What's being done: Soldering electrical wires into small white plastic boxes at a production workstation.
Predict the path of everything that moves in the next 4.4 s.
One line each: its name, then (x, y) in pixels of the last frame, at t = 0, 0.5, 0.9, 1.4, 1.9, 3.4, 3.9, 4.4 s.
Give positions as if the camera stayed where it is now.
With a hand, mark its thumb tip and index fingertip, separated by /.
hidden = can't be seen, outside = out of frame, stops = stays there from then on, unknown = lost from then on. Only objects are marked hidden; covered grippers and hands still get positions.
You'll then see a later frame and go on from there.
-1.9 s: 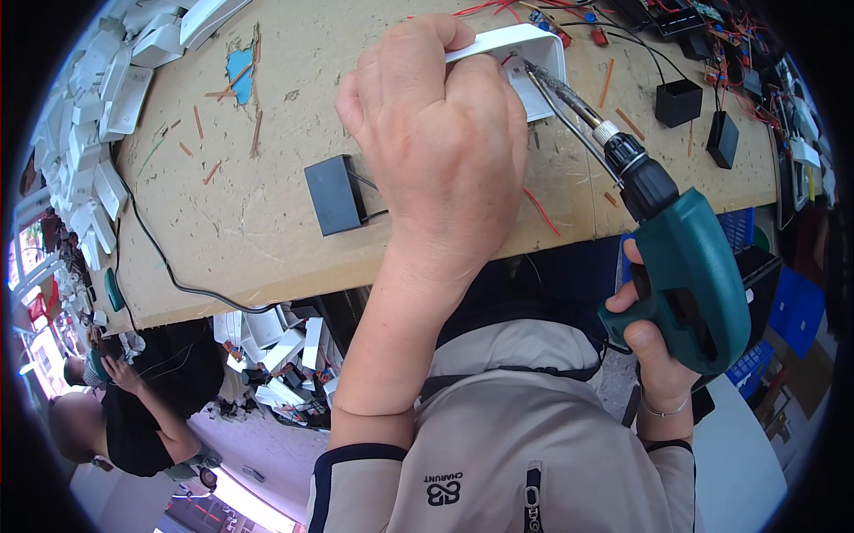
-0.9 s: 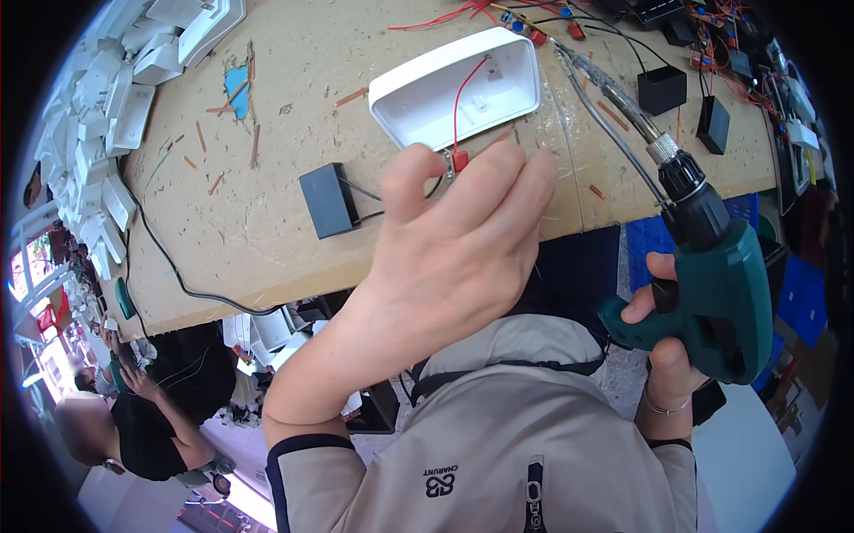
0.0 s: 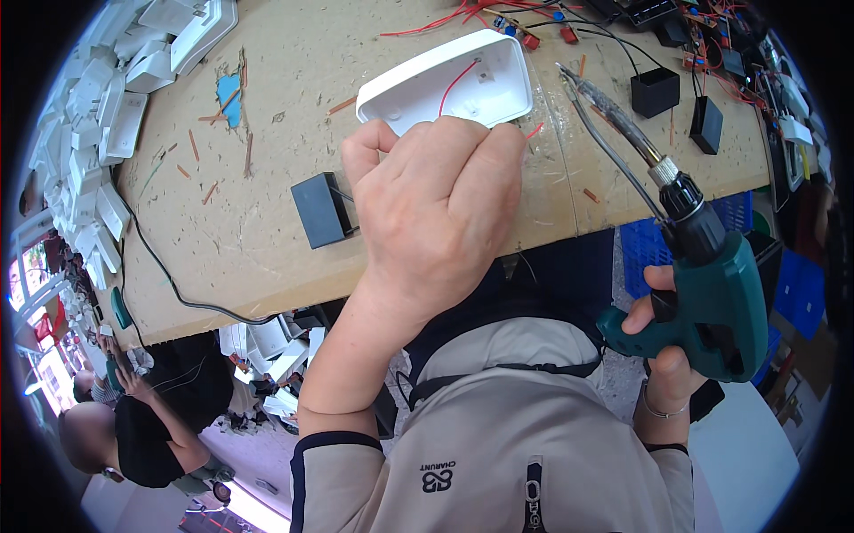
green soldering gun: (710, 276) (711, 280) (681, 271) (668, 253) (664, 229) (673, 233) (676, 241) (680, 249)
white plastic box: (446, 87) (452, 87) (457, 79) (461, 79) (462, 78) hidden (466, 78) (465, 78)
left hand: (498, 155)/(506, 146) (457, 127)/(457, 114) (452, 107)/(446, 97) (456, 106)/(448, 100) (465, 113)/(456, 105) unknown
right hand: (666, 363)/(669, 258) (660, 379)/(666, 265) (635, 357)/(649, 261) (616, 337)/(637, 247) (622, 315)/(635, 234) (619, 325)/(654, 228) unknown

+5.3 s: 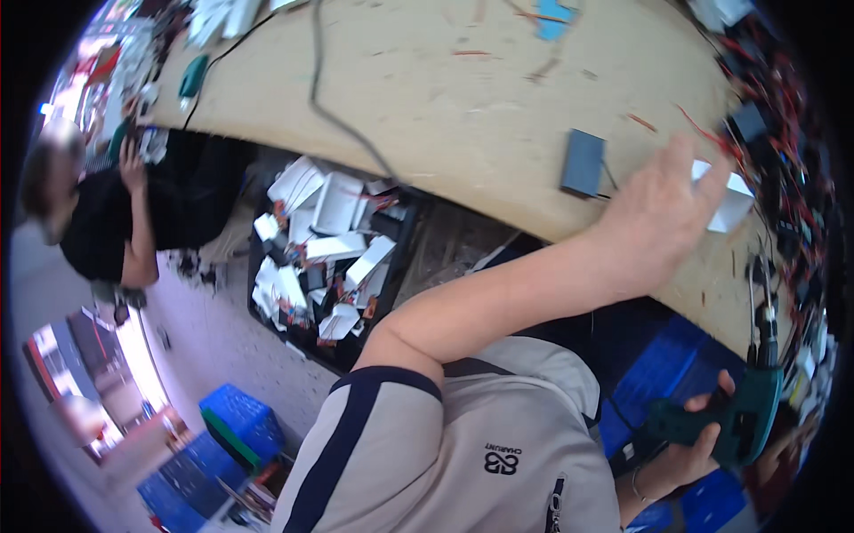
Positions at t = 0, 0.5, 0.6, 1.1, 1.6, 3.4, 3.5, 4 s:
green soldering gun: (755, 393) (771, 374) (766, 372) (760, 371) (756, 389) (743, 406) (747, 405) (759, 334)
white plastic box: (718, 197) (284, 225) (271, 249) hidden hidden hidden hidden hidden
white plastic box: hidden hidden hidden outside outside (714, 216) stops
black block with circuit board and red wires: hidden hidden hidden hidden hidden (648, 60) outside (579, 139)
left hand: (678, 217)/(708, 150) (278, 265)/(279, 205) (278, 270)/(267, 241) (427, 23)/outside outside outside outside (654, 240)/(669, 235)
right hand: (713, 428)/(742, 381) (733, 418)/(755, 362) (728, 416)/(753, 357) (723, 412)/(751, 361) (723, 417)/(749, 375) (714, 428)/(735, 388) (715, 432)/(738, 383) (734, 385)/(737, 301)

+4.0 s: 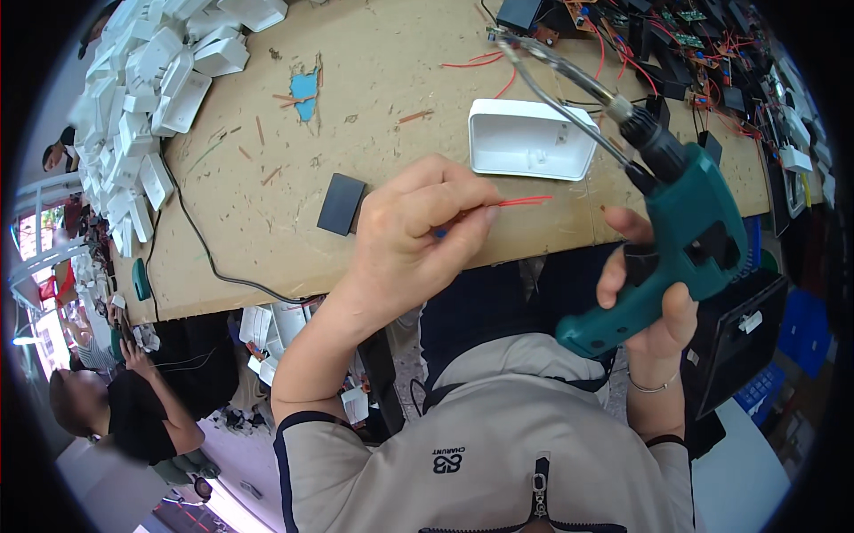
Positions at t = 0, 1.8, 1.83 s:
green soldering gun: (687, 207) (722, 309) (719, 320)
black block with circuit board and red wires: (342, 204) (383, 228) (384, 227)
left hand: (484, 215)/(491, 201) (526, 175)/(531, 164) (525, 175)/(529, 164)
right hand: (683, 289)/(642, 189) (675, 377)/(683, 295) (670, 387)/(680, 305)

